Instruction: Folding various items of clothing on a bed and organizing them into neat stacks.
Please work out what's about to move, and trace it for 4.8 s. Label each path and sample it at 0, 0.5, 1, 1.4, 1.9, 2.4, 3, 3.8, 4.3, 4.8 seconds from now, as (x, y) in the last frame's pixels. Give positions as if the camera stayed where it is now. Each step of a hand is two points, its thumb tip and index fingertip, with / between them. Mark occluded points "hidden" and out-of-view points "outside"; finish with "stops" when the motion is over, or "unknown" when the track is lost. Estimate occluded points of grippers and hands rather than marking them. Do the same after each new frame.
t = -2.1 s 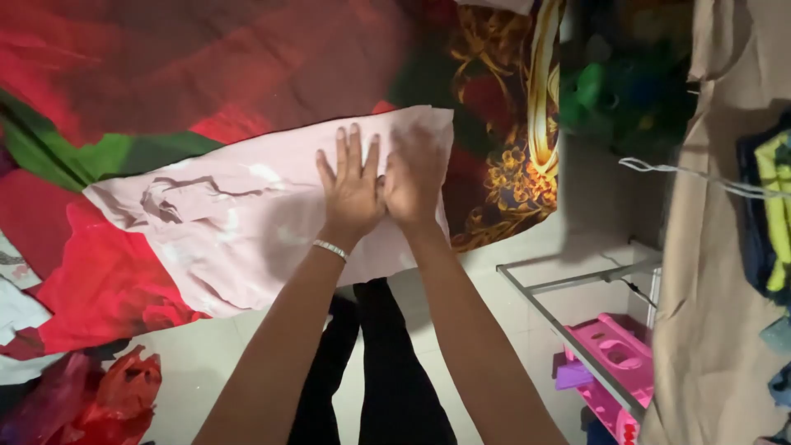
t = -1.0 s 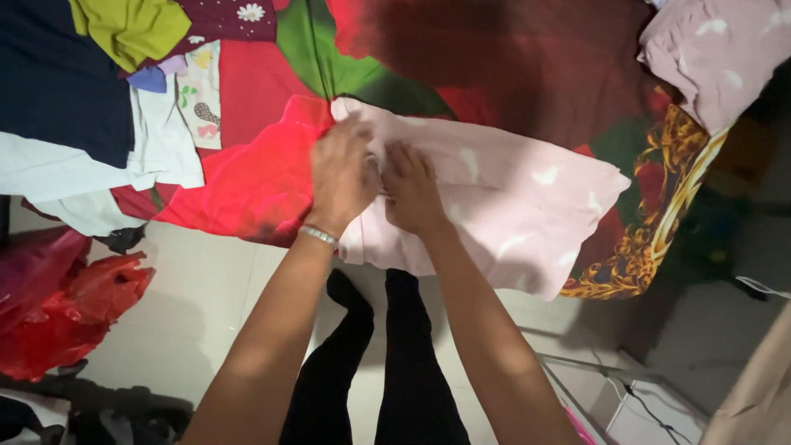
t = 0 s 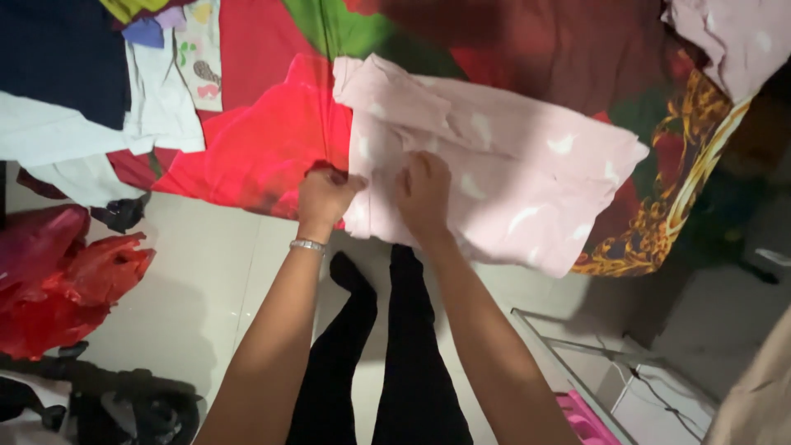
pink shirt with white feather print: (476, 171) (469, 167) (454, 172) (444, 188) (456, 185) (466, 159) (455, 152) (459, 151) (463, 147) (464, 145)
left hand: (366, 183)/(351, 187) (322, 202)/(306, 190) (376, 234)/(364, 233) (361, 248)/(354, 239) (353, 223)/(353, 219) (350, 116)/(350, 114) (472, 163)/(512, 133) (492, 103)/(488, 92) (534, 204)/(548, 160) (519, 227)/(556, 169)
right hand: (402, 171)/(406, 160) (387, 201)/(397, 171) (475, 244)/(467, 246) (457, 241)/(461, 241) (505, 240)/(523, 252) (539, 166)/(558, 176) (544, 191)/(549, 179) (567, 153)/(584, 143) (531, 203)/(536, 203) (542, 233)/(558, 220)

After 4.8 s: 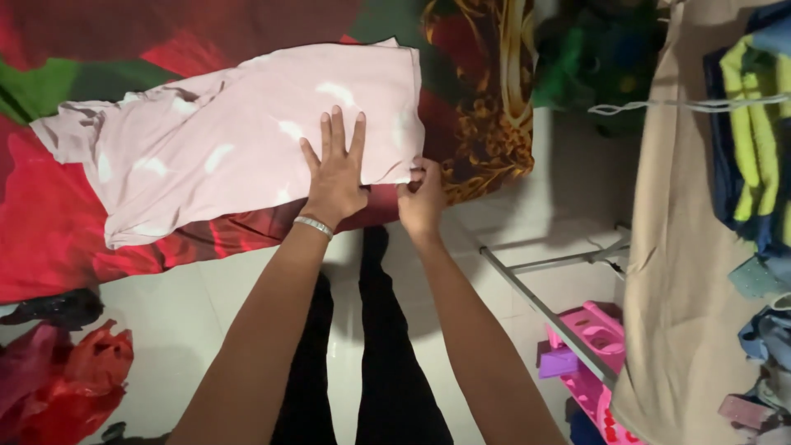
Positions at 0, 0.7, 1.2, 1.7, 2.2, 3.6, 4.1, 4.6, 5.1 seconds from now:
pink shirt with white feather print: (253, 138) (252, 143) (275, 136) (271, 143) (271, 140) (263, 141) (257, 134) (272, 135) (268, 133)
left hand: (360, 193)/(361, 117) (355, 172)/(346, 114) (177, 203)/(153, 197) (149, 207)/(130, 199) (152, 154)/(173, 157) (156, 174)/(116, 161) (117, 155)/(122, 159) (177, 160)/(139, 129) (289, 157)/(268, 120)
right hand: (403, 184)/(416, 162) (388, 162)/(392, 152) (164, 156)/(128, 141) (188, 147)/(189, 141) (201, 141)/(197, 111) (216, 156)/(219, 148) (212, 123)/(184, 88) (198, 162)/(202, 136) (335, 137)/(348, 104)

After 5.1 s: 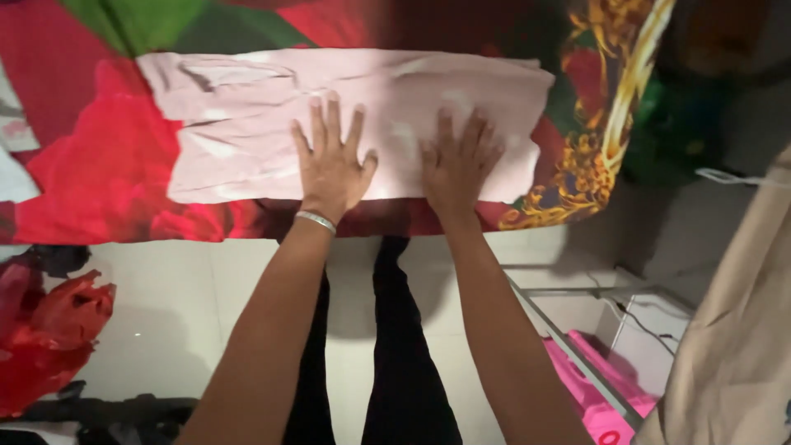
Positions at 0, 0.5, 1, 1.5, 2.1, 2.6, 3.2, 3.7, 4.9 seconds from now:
pink shirt with white feather print: (358, 124) (343, 126) (299, 117) (286, 124) (276, 122) (288, 118) (288, 118) (285, 117) (271, 124)
left hand: (378, 154)/(362, 110) (439, 164)/(429, 116) (204, 76)/(286, 67) (232, 145)/(217, 118) (199, 154)/(177, 111) (261, 193)/(262, 183) (245, 179)/(253, 168) (249, 185)/(253, 182) (301, 144)/(254, 125)
right hand: (422, 142)/(445, 112) (457, 141)/(521, 130) (268, 151)/(294, 88) (284, 149)/(297, 96) (296, 140)/(308, 98) (295, 149)/(303, 109) (297, 149)/(305, 108) (264, 150)/(263, 144) (331, 141)/(345, 124)

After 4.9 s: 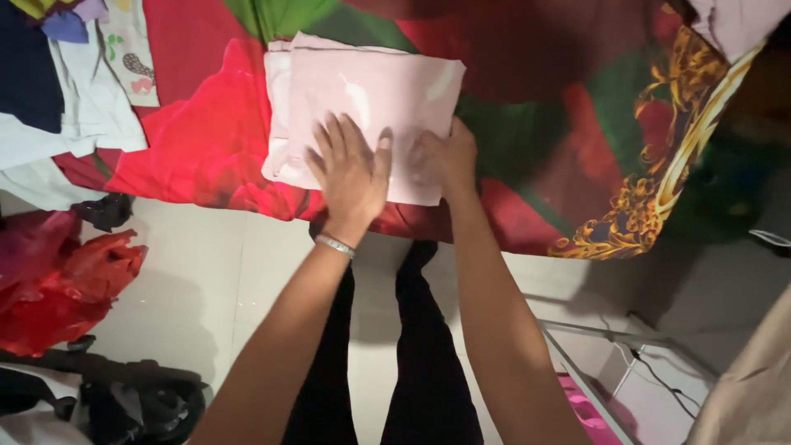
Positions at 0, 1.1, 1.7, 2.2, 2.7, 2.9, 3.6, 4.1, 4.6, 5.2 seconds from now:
pink shirt with white feather print: (361, 117) (493, 59) (500, 59) (495, 64) (495, 60) (496, 69) (507, 76) outside outside outside
left hand: (390, 141)/(346, 116) (415, 124)/(404, 125) (494, 98)/(483, 51) (474, 0)/outside outside (493, 56)/(494, 4) (511, 42)/(496, 23) outside outside outside
right hand: (410, 143)/(424, 129) (495, 147)/(512, 120) (487, 117)/(509, 83) (488, 52)/(499, 13) (524, 6)/outside (499, 53)/(522, 17) (538, 81)/(559, 37) outside outside outside

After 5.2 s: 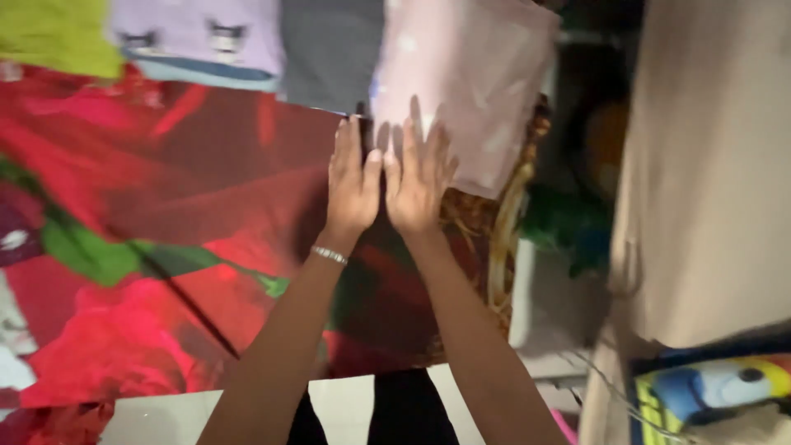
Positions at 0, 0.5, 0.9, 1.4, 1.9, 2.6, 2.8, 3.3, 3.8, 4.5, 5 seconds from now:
yellow-green T-shirt with cartoon print: outside outside outside outside outside outside outside outside outside outside (28, 276)
white hanger with metal hook: hidden outside outside outside outside outside outside outside outside (4, 167) outside
left hand: (377, 155)/(352, 119) outside outside outside (68, 308)/(93, 297) outside outside outside outside outside (0, 237)/outside
right hand: (389, 155)/(408, 122) (63, 246)/(82, 220) (14, 266)/(63, 257) outside/(9, 266) (47, 202)/(79, 191) outside outside outside/(8, 205) outside outside outside

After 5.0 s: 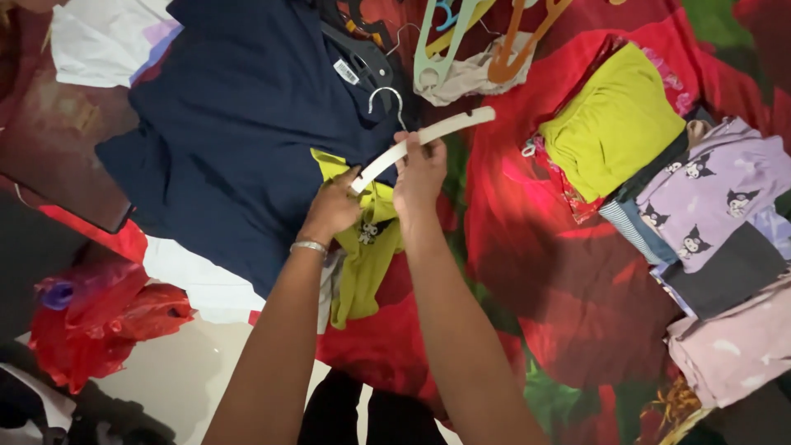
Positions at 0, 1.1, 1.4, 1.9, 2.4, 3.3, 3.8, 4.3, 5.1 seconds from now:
yellow-green T-shirt with cartoon print: (367, 241) (406, 255) (476, 329) outside outside (530, 415) (554, 384) (624, 339) (520, 284)
white hanger with metal hook: (414, 140) outside outside outside outside outside outside outside hidden
left hand: (355, 194)/(358, 163) (327, 224)/(321, 207) (376, 272)/(380, 246) outside outside (507, 382)/(503, 358) (518, 319)/(526, 312) (557, 332)/(569, 318) (445, 270)/(440, 274)
right hand: (412, 136)/(424, 133) (486, 295)/(477, 277) (569, 356)/(564, 337) outside outside (583, 423)/(581, 411) outside/(658, 426) (663, 400)/(667, 397) (554, 362)/(557, 352)

